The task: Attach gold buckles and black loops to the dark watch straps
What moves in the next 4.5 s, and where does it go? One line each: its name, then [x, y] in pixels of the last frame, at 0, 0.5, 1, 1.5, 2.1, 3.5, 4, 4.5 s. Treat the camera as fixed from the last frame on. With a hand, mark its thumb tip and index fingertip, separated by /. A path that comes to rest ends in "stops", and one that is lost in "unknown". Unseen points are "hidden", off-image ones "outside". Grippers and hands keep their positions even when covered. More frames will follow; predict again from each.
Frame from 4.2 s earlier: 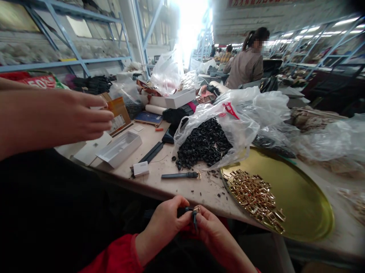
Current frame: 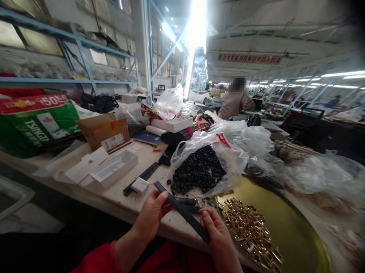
dark watch strap: [182, 212] [188, 216] [183, 208] [183, 210] [192, 225] [198, 226] [193, 225] [185, 215]
left hand: [170, 194]/[167, 195] [177, 205]/[177, 204] [190, 198]/[189, 209] [187, 201]/[189, 208] [192, 226]/[194, 232] [196, 223]/[195, 221] [195, 227]/[189, 239] [191, 220]/[191, 219]

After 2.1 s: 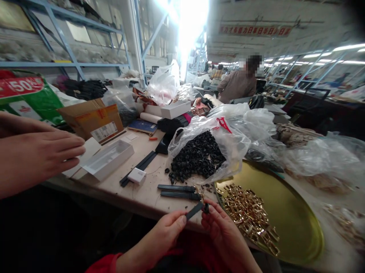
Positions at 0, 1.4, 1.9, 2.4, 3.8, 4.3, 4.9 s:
dark watch strap: [189, 215] [196, 214] [191, 215] [182, 206] [194, 209] [191, 233] [190, 232]
gold buckle: hidden hidden hidden [195, 206] [191, 208] [182, 230] [184, 228]
left hand: [189, 217]/[192, 221] [194, 212]/[194, 209] [193, 217]/[187, 227] [189, 212]/[188, 210] [190, 216]/[189, 224] [146, 202]/[147, 213] [186, 238]/[182, 245]
right hand: [208, 208]/[205, 201] [191, 217]/[193, 207] [221, 191]/[221, 190] [190, 211]/[191, 219] [194, 207]/[194, 206] [188, 233]/[188, 229] [188, 232]/[186, 237]

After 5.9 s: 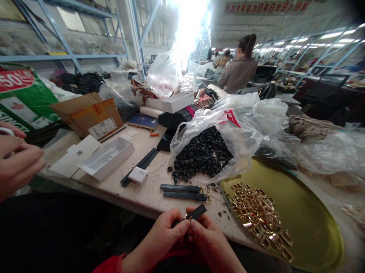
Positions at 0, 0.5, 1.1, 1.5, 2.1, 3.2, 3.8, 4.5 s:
dark watch strap: [192, 216] [199, 240] [197, 245] [193, 232] [195, 217] [201, 210] [200, 233] [193, 218]
gold buckle: [186, 216] [195, 245] [193, 246] [189, 229] [191, 215] hidden hidden [191, 215]
small black loop: hidden hidden hidden hidden hidden [211, 210] [203, 228] [199, 218]
left hand: [190, 222]/[183, 229] [197, 249]/[187, 251] [196, 259]/[191, 262] [193, 235]/[186, 242] [193, 222]/[189, 229] [202, 214]/[197, 220] [202, 235]/[193, 241] [193, 221]/[193, 208]
right hand: [191, 222]/[189, 212] [202, 244]/[196, 240] [198, 248]/[191, 240] [197, 233]/[196, 237] [196, 218]/[195, 223] [216, 213]/[210, 202] [209, 233]/[204, 220] [205, 220]/[199, 217]

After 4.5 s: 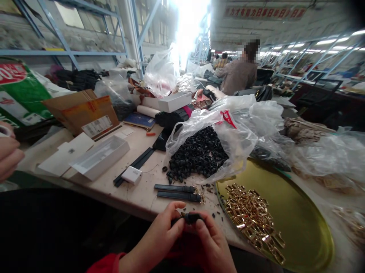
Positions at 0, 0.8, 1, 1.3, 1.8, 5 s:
dark watch strap: [184, 219] outside outside outside [192, 230] hidden
gold buckle: [182, 215] [208, 264] [214, 272] hidden hidden hidden
small black loop: [190, 218] outside outside hidden hidden hidden
left hand: [184, 222]/[185, 209] outside outside outside [192, 236]/[197, 217] [138, 141]/[135, 143]
right hand: [196, 221]/[190, 218] [203, 268]/[205, 269] [202, 269]/[205, 258] outside [198, 229]/[189, 225] unknown

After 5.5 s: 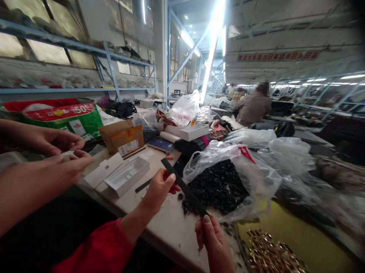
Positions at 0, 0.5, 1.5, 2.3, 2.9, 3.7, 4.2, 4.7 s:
dark watch strap: [185, 188] outside [201, 250] [179, 249] outside outside [217, 272] [213, 250]
small black loop: hidden hidden hidden [204, 220] outside outside outside hidden
left hand: [175, 175]/[174, 176] outside [198, 269]/[204, 271] [185, 237]/[195, 246] outside outside outside [212, 257]/[210, 266]
right hand: [206, 219]/[199, 217] outside [215, 226]/[215, 239] [203, 221]/[207, 228] outside outside outside/[218, 270] [261, 243]/[259, 243]

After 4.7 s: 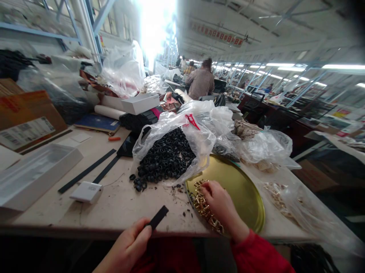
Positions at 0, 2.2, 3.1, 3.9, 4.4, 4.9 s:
dark watch strap: [155, 221] [158, 215] [158, 257] [155, 233] [147, 216] [140, 207]
gold buckle: hidden [167, 232] [151, 265] [151, 232] [143, 212] hidden
left hand: [157, 227]/[157, 233] [160, 231]/[160, 229] [158, 272]/outside [153, 235]/[148, 246] [151, 219]/[148, 213] [142, 206]/[141, 215]
right hand: [199, 192]/[198, 192] [165, 231]/[164, 227] [161, 255]/[157, 255] [156, 233]/[155, 238] [154, 210]/[153, 224] [161, 181]/[160, 185]

